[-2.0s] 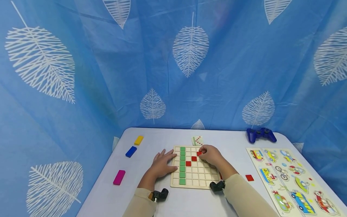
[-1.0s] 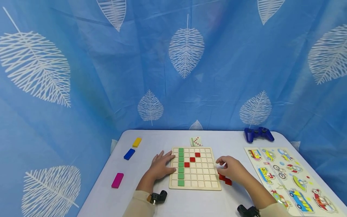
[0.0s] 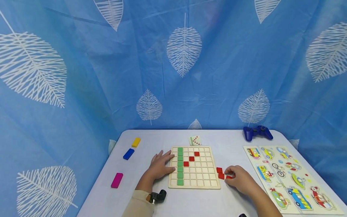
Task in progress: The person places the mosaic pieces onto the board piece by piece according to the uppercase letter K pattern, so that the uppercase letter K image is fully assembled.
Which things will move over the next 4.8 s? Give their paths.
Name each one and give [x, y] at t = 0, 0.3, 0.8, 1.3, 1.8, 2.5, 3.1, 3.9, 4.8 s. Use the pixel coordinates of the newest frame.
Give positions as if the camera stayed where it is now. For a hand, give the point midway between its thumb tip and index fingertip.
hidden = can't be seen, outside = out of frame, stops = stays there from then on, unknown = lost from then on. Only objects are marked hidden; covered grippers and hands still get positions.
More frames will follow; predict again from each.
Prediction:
red square mosaic tile: [229, 178] [229, 178] [229, 177] [228, 168] [215, 153] [203, 148] stops
right hand: [226, 179] [228, 181] [229, 181] [228, 170] [215, 154] [203, 149] [202, 150] [202, 150] [209, 154]

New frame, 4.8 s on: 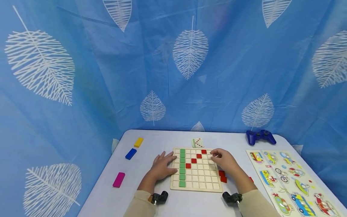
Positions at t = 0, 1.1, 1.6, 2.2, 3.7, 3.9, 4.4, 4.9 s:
red square mosaic tile: [222, 173] [224, 172] [225, 171] [224, 173] [200, 171] [198, 171] [196, 172] [195, 172]
right hand: [212, 156] [228, 177] [227, 174] [228, 175] [203, 172] [202, 173] [200, 174] [199, 174]

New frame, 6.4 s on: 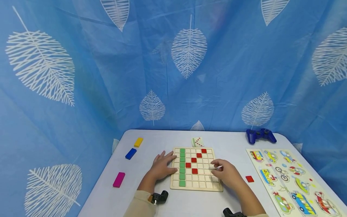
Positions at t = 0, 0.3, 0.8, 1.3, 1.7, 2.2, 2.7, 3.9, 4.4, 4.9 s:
red square mosaic tile: [224, 177] [224, 177] [222, 177] [223, 176] [224, 174] [217, 172] [208, 173] [202, 178] stops
right hand: [213, 169] [223, 173] [224, 179] [225, 179] [225, 176] [219, 174] [209, 176] [204, 180] stops

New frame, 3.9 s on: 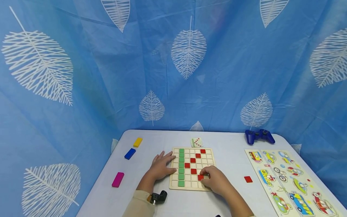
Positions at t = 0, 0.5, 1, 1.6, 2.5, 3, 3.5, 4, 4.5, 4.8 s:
red square mosaic tile: [248, 179] [248, 179] [248, 179] [248, 179] [248, 179] [248, 179] [247, 179] [227, 176] [210, 183] [208, 184]
right hand: [203, 180] [202, 180] [203, 179] [227, 170] [251, 183] [248, 183] [247, 181] [228, 178] [211, 186] [210, 187]

